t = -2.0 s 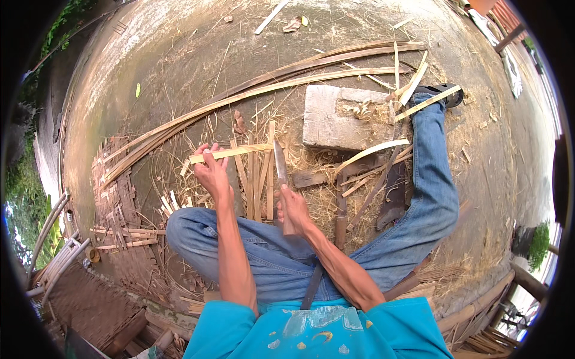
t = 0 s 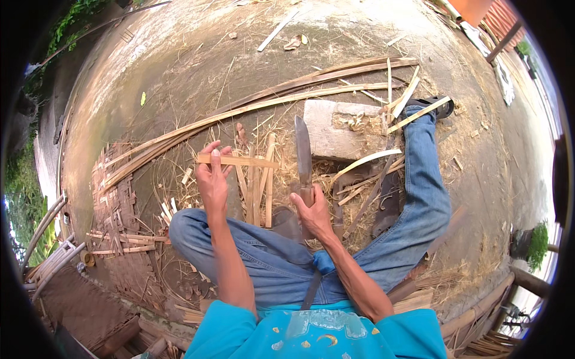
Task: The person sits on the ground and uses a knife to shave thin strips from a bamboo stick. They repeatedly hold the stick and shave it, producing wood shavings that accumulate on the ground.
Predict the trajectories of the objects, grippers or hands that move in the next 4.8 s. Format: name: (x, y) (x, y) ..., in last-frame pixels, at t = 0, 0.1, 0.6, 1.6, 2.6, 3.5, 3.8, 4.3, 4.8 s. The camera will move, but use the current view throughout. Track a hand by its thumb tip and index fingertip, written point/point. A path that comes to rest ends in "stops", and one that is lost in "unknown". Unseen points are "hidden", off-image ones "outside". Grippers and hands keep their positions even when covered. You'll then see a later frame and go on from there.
large knife with wooden handle: (305, 177) (310, 158) (322, 167) (353, 192) (329, 184) (325, 179) (325, 181) (326, 180) (313, 184)
short flat bamboo strip: (237, 162) (249, 164) (271, 169) (289, 174) (316, 181) (318, 179) (319, 181) (316, 186) (311, 183)
left hand: (215, 150)/(220, 145) (226, 147)/(234, 140) (262, 156)/(267, 152) (293, 166)/(294, 156) (322, 183)/(323, 170) (321, 184)/(323, 169) (326, 184)/(322, 168) (320, 188)/(312, 169) (317, 183)/(313, 168)
right hand: (293, 194)/(299, 192) (290, 182)/(301, 174) (301, 178)/(307, 174) (346, 201)/(345, 203) (327, 207)/(322, 184) (324, 212)/(329, 174) (324, 215)/(329, 176) (326, 214)/(331, 177) (316, 216)/(320, 179)

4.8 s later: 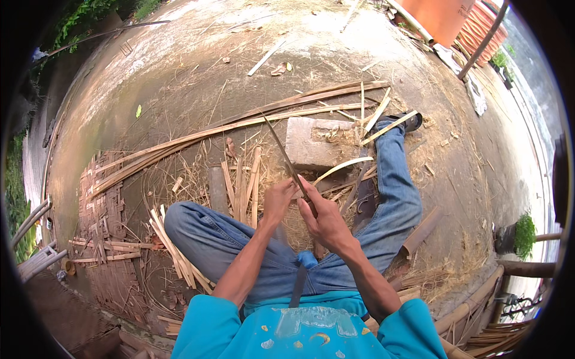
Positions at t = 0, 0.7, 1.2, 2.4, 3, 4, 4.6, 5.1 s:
large knife with wooden handle: (296, 178) (296, 182) (287, 195) (282, 197) (292, 204) (280, 205) (290, 211) (296, 211)
short flat bamboo strip: (293, 190) (284, 187) (275, 190) (262, 171) stops
left hand: (298, 189)/(294, 177) (278, 176)/(280, 194) (261, 182)/(262, 198) (238, 157)/(244, 178) (239, 158)/(236, 178) (239, 163)/(244, 184) (248, 163)/(250, 184) (255, 164)/(254, 184)
right hand: (299, 204)/(301, 174) (297, 204)/(302, 183) (287, 205)/(291, 200) (286, 214)/(297, 221) (290, 216)/(295, 227) (283, 215)/(288, 225) (291, 216)/(296, 229) (293, 216)/(293, 232)

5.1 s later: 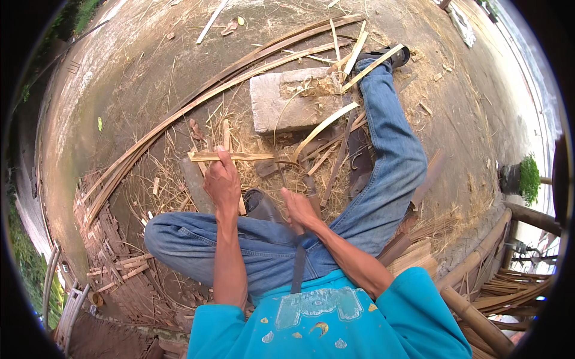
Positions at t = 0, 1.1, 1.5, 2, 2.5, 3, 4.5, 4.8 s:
large knife with wooden handle: (284, 183) (288, 185) (296, 183) (292, 162) (290, 154) (304, 123) (285, 164) (347, 99)
short flat bamboo strip: (232, 156) (230, 155) (218, 157) (219, 140) (258, 111) (285, 148) (286, 161) (306, 182)
left hand: (220, 149)/(228, 170) (220, 150)/(231, 172) (211, 146)/(217, 145) (242, 152)/(246, 147) (267, 161)/(277, 162) (277, 193)/(284, 204) (287, 178)/(296, 188) (295, 210)/(302, 221)
right hand: (281, 190)/(285, 206) (281, 197)/(290, 209) (286, 194)/(296, 205) (276, 177)/(279, 179) (297, 169)/(306, 169) (317, 142)/(320, 142) (306, 163)/(308, 157) (342, 122)/(345, 123)

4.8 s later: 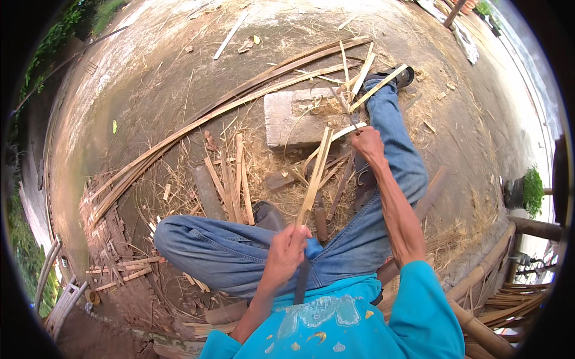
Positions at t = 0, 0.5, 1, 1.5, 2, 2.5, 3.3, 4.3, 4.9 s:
large knife with wooden handle: (350, 118) (296, 183) (301, 161) (293, 185) (316, 141) (333, 131) (303, 175) (283, 198) (249, 201)
short flat bamboo strip: (311, 193) (290, 186) (277, 206) (276, 202) (274, 207) (284, 211) (247, 166) (241, 176) (242, 179)
left hand: (300, 220)/(306, 230) (290, 207)/(297, 216) (278, 225)/(286, 236) (278, 219)/(287, 228) (274, 230)/(282, 237) (280, 236)/(288, 244) (265, 183)/(273, 172) (210, 176)/(205, 167) (214, 180)/(200, 170)
right hand: (346, 139)/(348, 141) (311, 185)/(314, 179) (316, 174)/(319, 171) (311, 192)/(312, 187) (331, 157)/(336, 157) (333, 153)/(336, 155) (295, 189)/(296, 195) (283, 212)/(289, 217) (259, 212)/(271, 222)

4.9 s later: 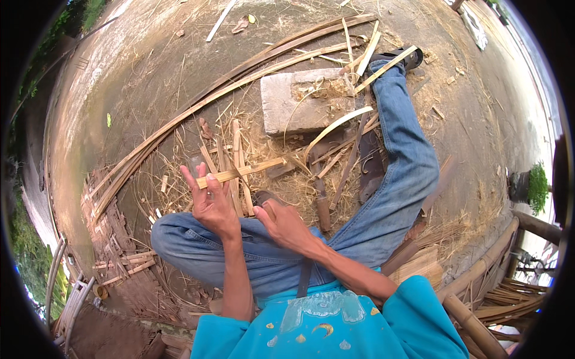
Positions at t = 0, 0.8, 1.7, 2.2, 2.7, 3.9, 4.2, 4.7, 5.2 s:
large knife with wooden handle: (249, 193) (259, 185) (285, 191) (275, 188) (270, 190) (271, 183) (270, 185) (283, 186) (263, 187)
short flat bamboo strip: (241, 171) (244, 172) (236, 172) (238, 165) (237, 158) (240, 158) (237, 160) (235, 157) (240, 160)
left hand: (211, 175)/(195, 163) (219, 175)/(216, 162) (208, 174)/(206, 161) (204, 165)/(204, 153) (210, 152)/(205, 145) (214, 149)/(221, 143) (206, 153)/(215, 144) (208, 149)/(215, 144) (218, 156)/(219, 153)
right hand: (260, 206)/(273, 215) (263, 206)/(278, 212) (282, 204)/(292, 210) (284, 203)/(294, 211) (272, 206)/(287, 209) (267, 199)/(278, 205) (269, 201)/(278, 209) (284, 201)/(294, 209) (269, 207)/(280, 209)

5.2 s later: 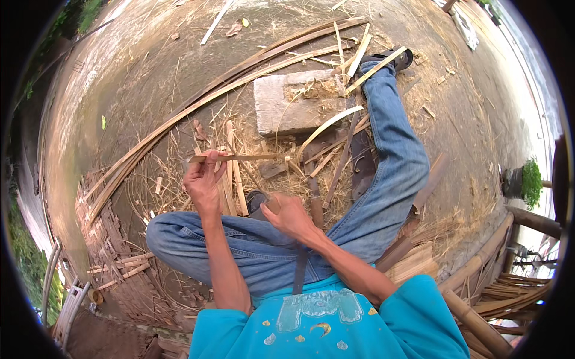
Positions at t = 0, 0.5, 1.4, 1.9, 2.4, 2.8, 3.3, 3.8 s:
large knife with wooden handle: (257, 186) (276, 186) (254, 188) (291, 179) (291, 179) (280, 182) (288, 182) (286, 178)
left hand: (212, 154)/(214, 152) (205, 151)/(209, 149) (200, 154)/(207, 155) (199, 149)/(205, 151) (204, 155)/(203, 150) (215, 158)/(206, 146) (225, 154)/(225, 151) (226, 153)/(225, 156)
right hand: (263, 205)/(274, 207) (274, 199)/(285, 204) (258, 206)/(271, 209) (291, 196)/(299, 202) (287, 195)/(295, 203) (275, 197)/(281, 201) (283, 199)/(291, 204) (282, 197)/(291, 201)

